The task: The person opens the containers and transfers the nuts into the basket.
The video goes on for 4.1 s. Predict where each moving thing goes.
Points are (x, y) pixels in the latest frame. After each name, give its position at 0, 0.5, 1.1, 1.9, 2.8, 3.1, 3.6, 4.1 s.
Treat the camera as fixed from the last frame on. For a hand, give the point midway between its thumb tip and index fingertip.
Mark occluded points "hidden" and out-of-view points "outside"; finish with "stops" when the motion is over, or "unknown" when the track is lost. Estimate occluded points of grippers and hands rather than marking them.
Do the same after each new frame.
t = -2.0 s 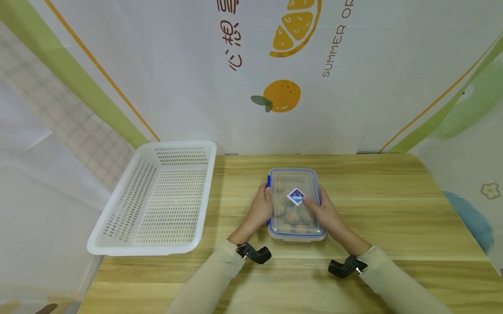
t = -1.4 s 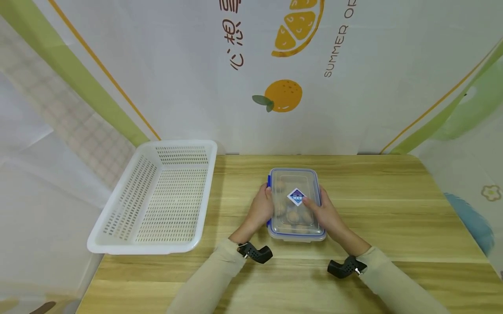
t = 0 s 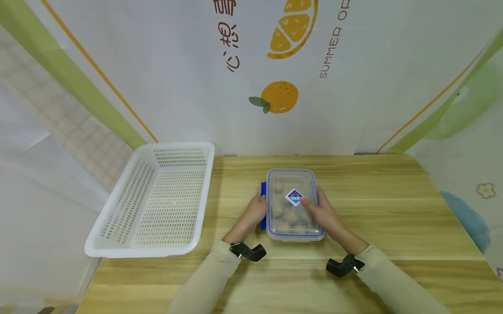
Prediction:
clear plastic lid with blue seal: (294, 201) (294, 202) (294, 202) (294, 202) (295, 201) (295, 196) (297, 189) (301, 174)
left hand: (263, 195) (261, 194) (258, 190) (266, 198) (267, 198) (267, 189) (268, 180) (266, 174)
right hand: (305, 191) (305, 191) (313, 191) (312, 198) (312, 197) (314, 191) (317, 180) (322, 176)

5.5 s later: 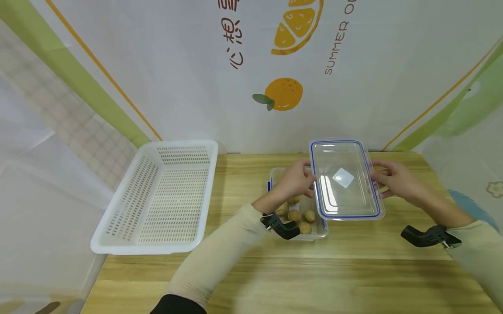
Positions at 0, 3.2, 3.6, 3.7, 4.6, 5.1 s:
clear plastic lid with blue seal: (344, 179) hidden (364, 207) stops

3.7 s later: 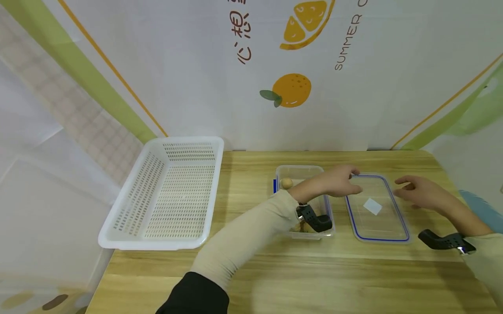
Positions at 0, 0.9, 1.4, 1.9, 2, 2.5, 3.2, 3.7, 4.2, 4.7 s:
light brown walnut: (298, 196) (298, 196) (298, 196) (298, 196) (298, 196) (298, 196) (301, 196) (304, 191) (306, 180) (309, 168)
left hand: (358, 181) (308, 179) (304, 182) (300, 184) (301, 186) (302, 196) (302, 199) (305, 193) (308, 180) (311, 168)
right hand: (393, 187) (355, 183) (332, 192) (323, 196) stops

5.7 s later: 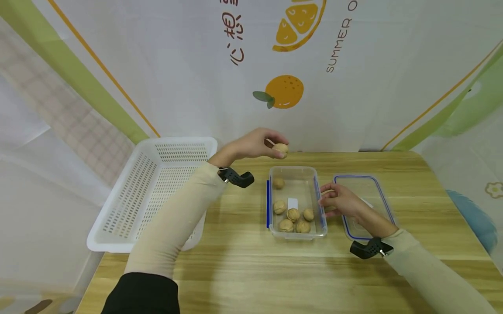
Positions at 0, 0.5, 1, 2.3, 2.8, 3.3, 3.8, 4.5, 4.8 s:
light brown walnut: (281, 150) (256, 139) (230, 132) (196, 157) (201, 162) stops
left hand: (282, 150) (257, 139) (231, 133) (196, 157) (199, 160) (201, 165) (202, 164) (196, 160) (193, 154)

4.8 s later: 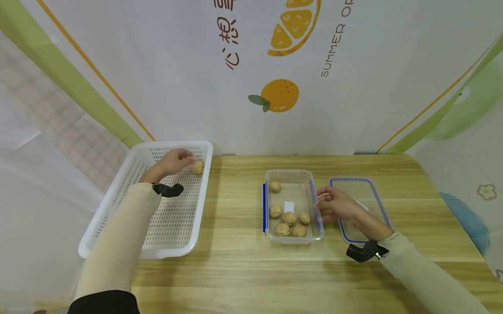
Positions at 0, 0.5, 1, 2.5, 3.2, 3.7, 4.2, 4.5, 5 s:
left hand: (189, 157) (193, 147) (209, 147) (280, 172) (297, 189) (302, 197) (304, 207) (305, 209) (304, 215)

